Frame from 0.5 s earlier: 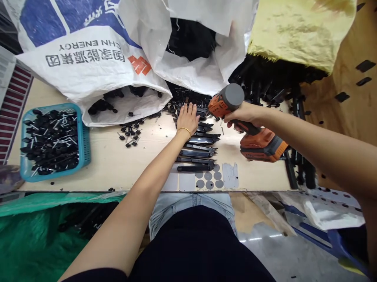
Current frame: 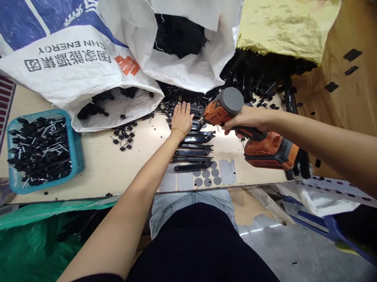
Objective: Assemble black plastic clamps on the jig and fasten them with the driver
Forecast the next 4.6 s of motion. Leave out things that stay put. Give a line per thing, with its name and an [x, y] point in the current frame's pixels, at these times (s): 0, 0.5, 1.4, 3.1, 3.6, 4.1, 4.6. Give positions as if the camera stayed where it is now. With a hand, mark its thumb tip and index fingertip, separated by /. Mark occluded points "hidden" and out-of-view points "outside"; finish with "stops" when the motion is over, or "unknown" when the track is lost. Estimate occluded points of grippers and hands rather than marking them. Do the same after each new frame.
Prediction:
orange cordless driver: [249, 131] [241, 137] hidden [255, 187] [259, 162] [258, 168] [321, 163]
left hand: [193, 115]/[188, 104] [193, 115]/[190, 104] [194, 130]/[193, 116] [198, 159]/[197, 144] [197, 132]/[194, 117] [206, 129]/[200, 121] [205, 127]/[203, 127]
right hand: [217, 132]/[218, 126] [212, 138]/[211, 130] unknown

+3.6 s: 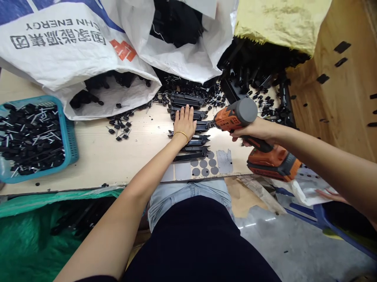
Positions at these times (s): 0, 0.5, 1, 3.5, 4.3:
orange cordless driver: [257, 139] [254, 143] [310, 136] [293, 155] [293, 155]
bunch of assembled black clamps: [190, 128] [190, 128] [190, 128] [187, 128] outside
left hand: [195, 120]/[192, 106] [204, 117]/[198, 110] [203, 116]/[201, 116] unknown
right hand: [227, 137]/[224, 129] [229, 140]/[226, 131] [285, 137]/[292, 128] [191, 125]/[190, 113] outside/[7, 269]

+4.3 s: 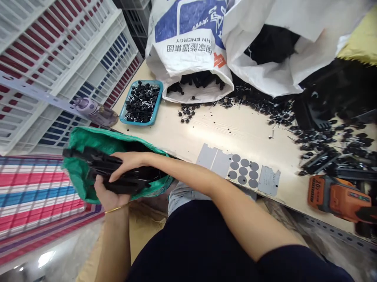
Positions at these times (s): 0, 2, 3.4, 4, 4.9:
black plastic channel piece: hidden hidden [251, 151] [245, 161] [240, 158]
short black link arm: hidden hidden [228, 124] [227, 150] [232, 151]
right hand: [112, 181]/[113, 163] [241, 150]/[241, 146] [258, 160]/[260, 157] [241, 163]/[249, 159] [238, 162]/[237, 149]

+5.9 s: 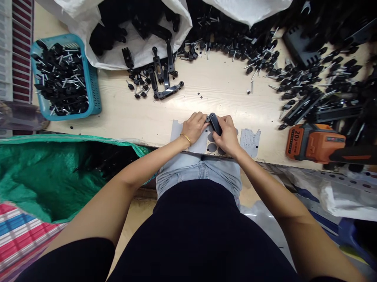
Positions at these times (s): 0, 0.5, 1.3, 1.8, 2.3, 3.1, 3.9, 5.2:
black plastic channel piece: [216, 125] [217, 124] [217, 126] [222, 132] [219, 117] [223, 112] [221, 129] [218, 136]
short black link arm: [206, 121] [210, 119] [209, 121] [210, 120] [213, 127] [217, 139] [223, 158] [217, 167]
long black forked arm: hidden hidden hidden hidden [361, 34] [240, 118] [251, 104] [252, 108]
left hand: [210, 121]/[206, 117] [214, 119]/[214, 113] [212, 118]/[213, 114] [212, 118]/[216, 112] [202, 115]/[205, 96] [223, 115]/[223, 110] [226, 134]/[226, 125] [219, 141]/[219, 131]
right hand: [215, 132]/[210, 116] [217, 131]/[215, 113] [216, 133]/[215, 112] [283, 68]/[290, 64] [372, 52]/[369, 45] [265, 102]/[275, 100] [237, 111]/[239, 118] [240, 111]/[237, 118]

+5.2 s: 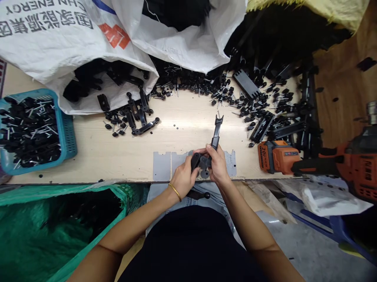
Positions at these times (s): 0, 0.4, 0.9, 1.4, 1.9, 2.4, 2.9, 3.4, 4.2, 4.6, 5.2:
short black link arm: [198, 194] [195, 195] [196, 197] [194, 194] [197, 194] [202, 195] [201, 194] [206, 193] [207, 189] [202, 189] [201, 190]
long black forked arm: [216, 138] [216, 137] [213, 140] [212, 142] [210, 139] [215, 140] [213, 140] [211, 141] [216, 132] [212, 133] [209, 132]
left hand: [196, 167]/[195, 157] [195, 167]/[194, 157] [192, 171]/[190, 160] [191, 169]/[190, 160] [192, 170]/[191, 159] [195, 170]/[193, 159] [196, 171]/[194, 157] [197, 174]/[194, 163] [198, 165]/[194, 149] [195, 167]/[193, 150] [193, 166]/[191, 153]
right hand: [206, 142]/[206, 146] [205, 143]/[207, 146] [201, 147]/[204, 150] [202, 143]/[196, 152] [201, 142]/[197, 151] [203, 143]/[202, 148] [202, 146]/[200, 152] [202, 142]/[197, 148] [206, 134]/[201, 140] [203, 136]/[195, 145] [199, 140]/[200, 146]

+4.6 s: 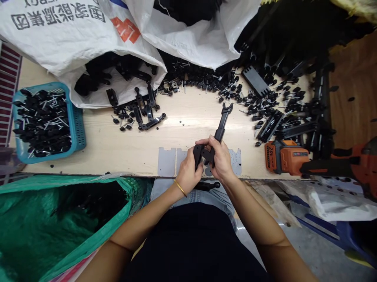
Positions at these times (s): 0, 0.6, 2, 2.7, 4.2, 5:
black plastic channel piece: [198, 155] [196, 154] [196, 155] [198, 149] [203, 160] [200, 143]
short black link arm: [207, 186] [206, 186] [212, 185] [214, 177] [198, 192] [182, 159]
long black forked arm: [220, 130] [217, 129] [212, 130] [213, 120] [218, 135] [223, 147]
left hand: [200, 163]/[199, 147] [199, 163]/[197, 150] [200, 165]/[197, 152] [202, 158]/[196, 145] [197, 174]/[202, 156] [193, 141]/[201, 139]
right hand: [211, 132]/[202, 142] [206, 136]/[206, 142] [204, 132]/[196, 143] [204, 123]/[197, 137] [209, 136]/[206, 151] [219, 148]/[221, 157]

